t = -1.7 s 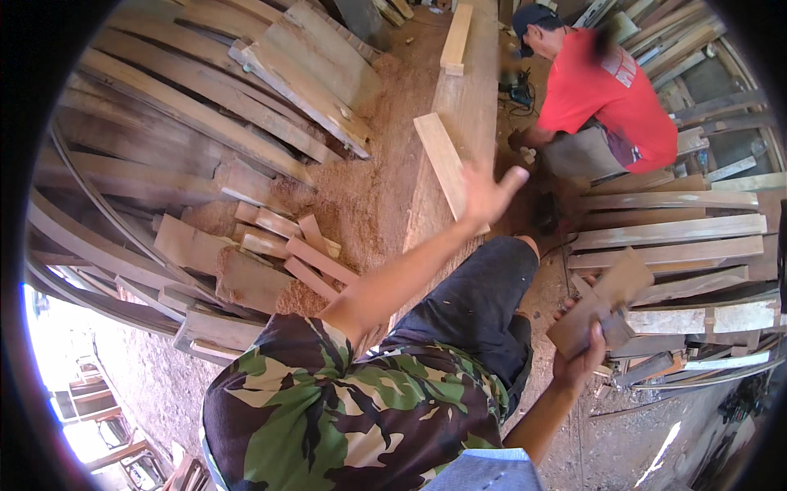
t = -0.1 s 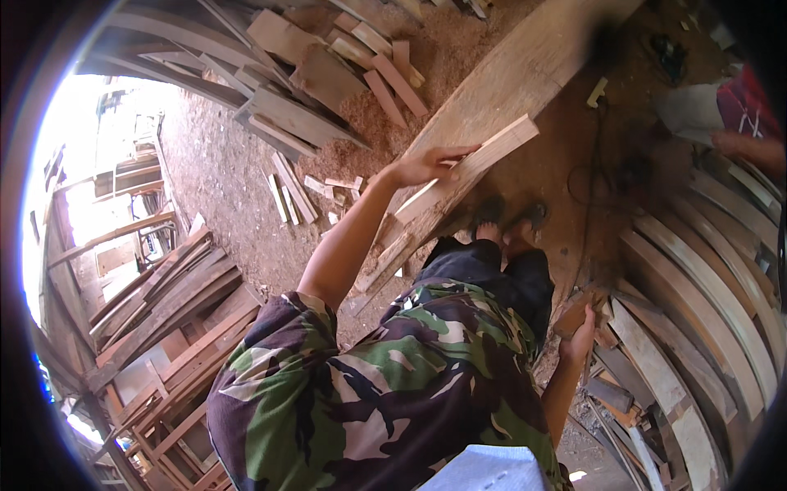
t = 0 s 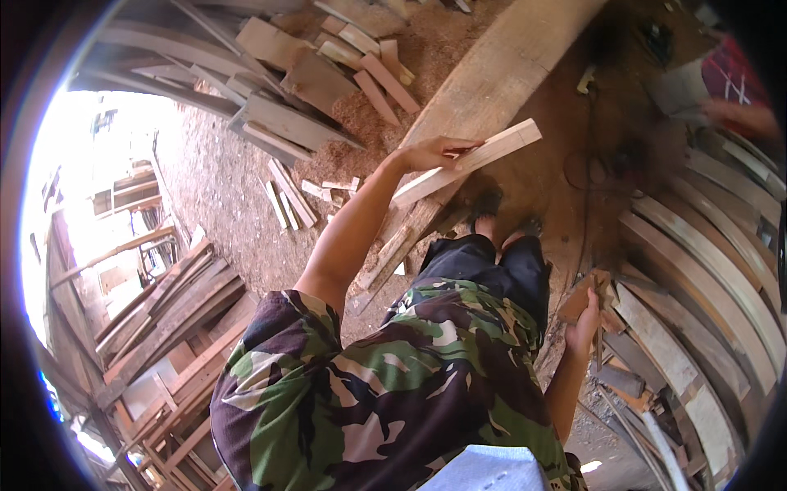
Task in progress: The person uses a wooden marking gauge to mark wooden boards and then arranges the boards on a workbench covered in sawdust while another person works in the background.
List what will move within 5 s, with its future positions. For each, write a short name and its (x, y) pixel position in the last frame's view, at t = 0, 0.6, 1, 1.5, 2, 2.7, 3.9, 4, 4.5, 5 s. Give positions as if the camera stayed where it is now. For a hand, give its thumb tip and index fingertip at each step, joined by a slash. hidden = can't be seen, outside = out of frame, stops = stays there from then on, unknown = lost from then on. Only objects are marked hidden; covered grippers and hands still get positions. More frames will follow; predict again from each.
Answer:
wooden marking gauge: (580, 297) (560, 295) (565, 269) (562, 260) (546, 344) (431, 376) (469, 380) (483, 373) (583, 333) (551, 250)
pale wooden block: (467, 163) (470, 155) (458, 178) (449, 226) (368, 288) (365, 287) (417, 196) (411, 186) (488, 89) (497, 78)
left hand: (464, 170)/(481, 143) (473, 169)/(461, 153) (467, 192)/(453, 178) (458, 234)/(453, 217) (368, 296)/(374, 279) (359, 296)/(368, 286) (427, 206)/(428, 190) (421, 199)/(422, 176) (518, 136)/(524, 76) (509, 118)/(494, 67)
right hand: (591, 290)/(585, 286) (580, 290)/(566, 284) (585, 257)/(568, 257) (576, 243)/(564, 246) (557, 332)/(549, 332) (442, 378)/(437, 368) (486, 375)/(479, 367) (498, 371)/(491, 363) (592, 335)/(593, 335) (553, 260)/(568, 253)

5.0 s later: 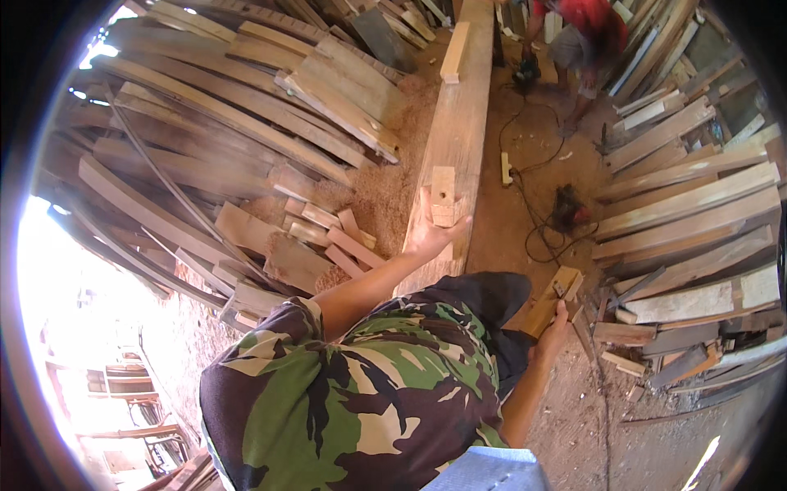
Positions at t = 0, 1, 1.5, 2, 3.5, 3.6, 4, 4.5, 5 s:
wooden marking gauge: (553, 301) (444, 224) (426, 218) (450, 225) (436, 224) (435, 236) (415, 265) (434, 229) (441, 216)
pale wooden block: (444, 199) (455, 218) (442, 214) (442, 255) (437, 241) (438, 241) (443, 202) (446, 230) (437, 247)
left hand: (467, 223)/(438, 191) (427, 184)/(456, 201) (417, 179)/(449, 200) (430, 209)/(452, 218) (424, 188)/(446, 203) (428, 190)/(446, 202) (415, 161)/(441, 172) (439, 188)/(448, 196) (433, 210)/(444, 202)
right hand: (560, 305)/(567, 294) (439, 231)/(470, 192) (417, 228)/(445, 190) (438, 236)/(471, 205) (422, 238)/(459, 205) (420, 254)/(457, 218) (402, 290)/(432, 250) (422, 249)/(455, 209) (428, 232)/(466, 197)

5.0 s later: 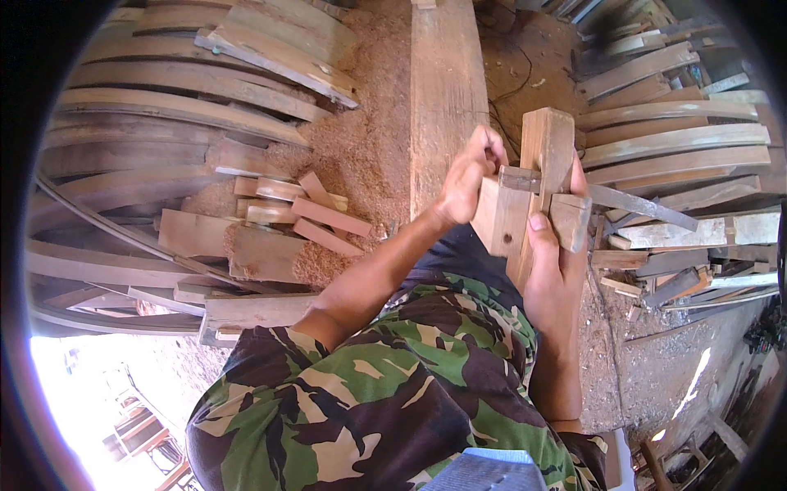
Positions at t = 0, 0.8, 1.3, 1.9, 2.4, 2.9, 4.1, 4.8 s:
wooden marking gauge: (544, 187) (541, 190) (538, 244) (559, 247) (548, 243) (552, 228) (533, 190) (548, 231)
pale wooden block: (497, 215) (498, 206) (503, 194) (476, 206) (459, 191) (496, 195) (490, 207) (496, 218)
left hand: (488, 166)/(497, 153) (485, 156)/(496, 150) (489, 149)/(495, 142) (452, 154)/(454, 141) (449, 148)/(446, 136) (490, 235)/(491, 153) (484, 162)/(490, 179) (490, 174)/(495, 187)
right hand: (537, 214)/(568, 159) (529, 219)/(564, 162) (517, 277)/(560, 224) (554, 269)/(584, 233) (544, 265)/(575, 228) (547, 256)/(578, 209) (522, 217)/(556, 161) (529, 263)/(573, 207)

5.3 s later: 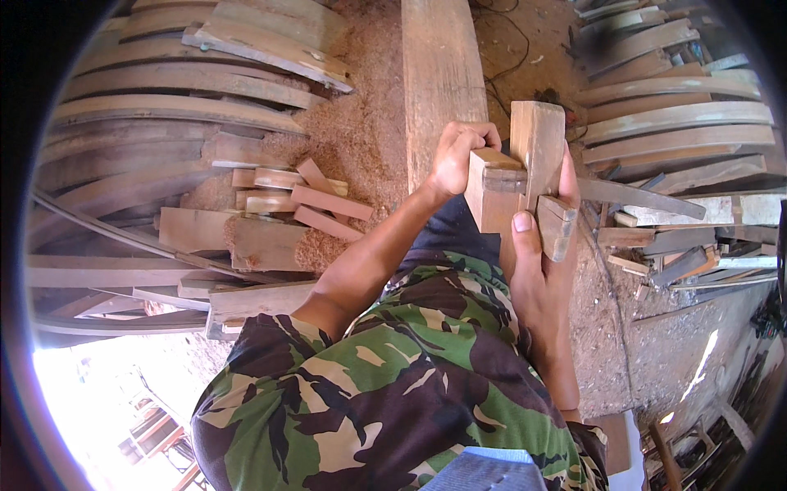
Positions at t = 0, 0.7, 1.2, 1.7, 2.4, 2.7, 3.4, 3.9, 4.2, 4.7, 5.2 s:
wooden marking gauge: (536, 182) (553, 208) (545, 197) (620, 197) (516, 102) (437, 130) (373, 221) (376, 254) (379, 257) (377, 251) (380, 257)
pale wooden block: (493, 190) (505, 205) (480, 145) (462, 126) (424, 235) (432, 254) (433, 231) (422, 217) stops
left hand: (482, 142)/(489, 156) (496, 153)/(501, 169) (468, 125)/(473, 117) (459, 80)/(483, 107) (414, 213)/(386, 237) (394, 262)/(402, 272) (416, 229)/(418, 264) (433, 213)/(418, 257) stops
right hand: (521, 212)/(562, 152) (537, 242)/(583, 187) (557, 214)/(577, 163) (636, 202)/(628, 188) (515, 93)/(491, 76) (436, 121)/(410, 120) (363, 235)/(380, 227) (372, 266)/(382, 250) (374, 270)/(383, 247) (372, 266)/(386, 246) (377, 272)/(388, 251)

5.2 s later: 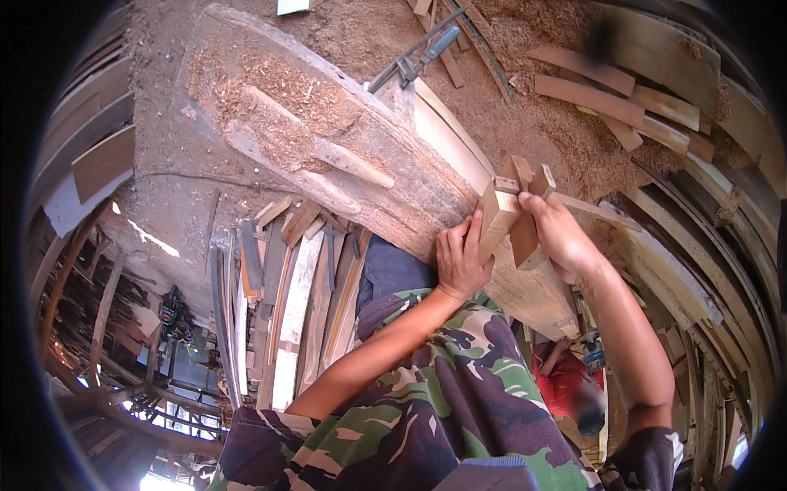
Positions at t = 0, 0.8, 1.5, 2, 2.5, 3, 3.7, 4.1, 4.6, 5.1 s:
wooden marking gauge: (525, 209) (533, 233) (520, 179) (605, 231) (564, 228) (565, 232) (554, 241) (554, 244) (575, 238) (553, 246)
pale wooden block: (494, 218) (496, 215) (480, 206) (489, 229) (526, 213) (603, 159) (595, 167) stops
reddish grooved wooden board: (590, 97) (590, 97) (590, 97) (590, 97) (590, 97) (590, 97) (590, 97) (607, 91) (609, 220) (491, 218)
left hand: (486, 250)/(476, 208) (487, 250)/(476, 211) (482, 246)/(470, 205) (509, 277)/(518, 256) (554, 276)/(598, 301) (619, 242)/(669, 265) (624, 171)/(635, 147) (603, 105)/(614, 87) (666, 238)/(665, 152) (488, 244)/(489, 202)
right hand: (522, 190)/(517, 204) (535, 210)/(520, 222) (522, 161)/(524, 155) (588, 227)/(617, 231) (542, 230)/(574, 234) (541, 231)/(574, 237) (530, 242)/(558, 251) (532, 245)/(559, 254) (552, 239)/(576, 245) (565, 247)/(557, 229)

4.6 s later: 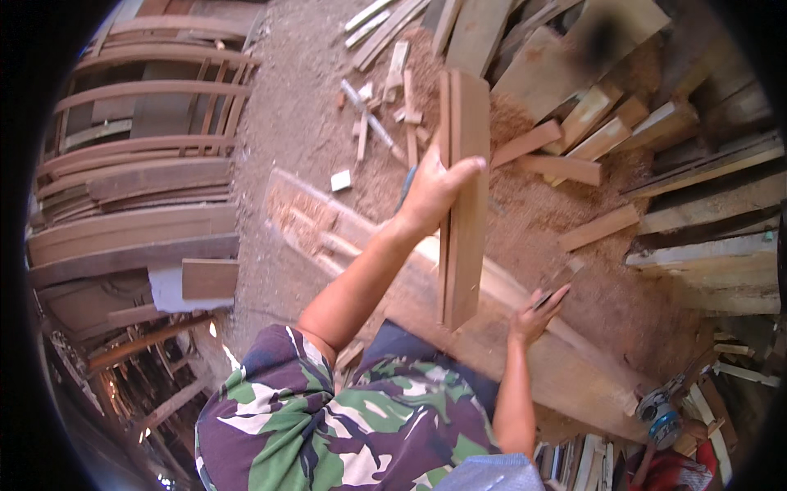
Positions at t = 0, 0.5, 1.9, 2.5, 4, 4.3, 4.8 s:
wooden marking gauge: (561, 280) (512, 280) (482, 263) (483, 259) (520, 305) (516, 310) (527, 308)
reddish grooved wooden board: (462, 196) (463, 284) (475, 291) (476, 288) (397, 325) (438, 300) (429, 290)
left hand: (484, 161)/(469, 128) (466, 307)/(445, 265) (470, 313)/(451, 277) (470, 311)/(451, 276) (391, 382)/(381, 371) (429, 339)/(409, 321) (430, 295)/(411, 262)
right hand: (537, 291)/(568, 287) (512, 270)/(518, 269) (475, 249)/(490, 269) (474, 243)/(480, 261) (526, 295)/(518, 294) (525, 303)/(515, 301) (538, 302)/(528, 301)

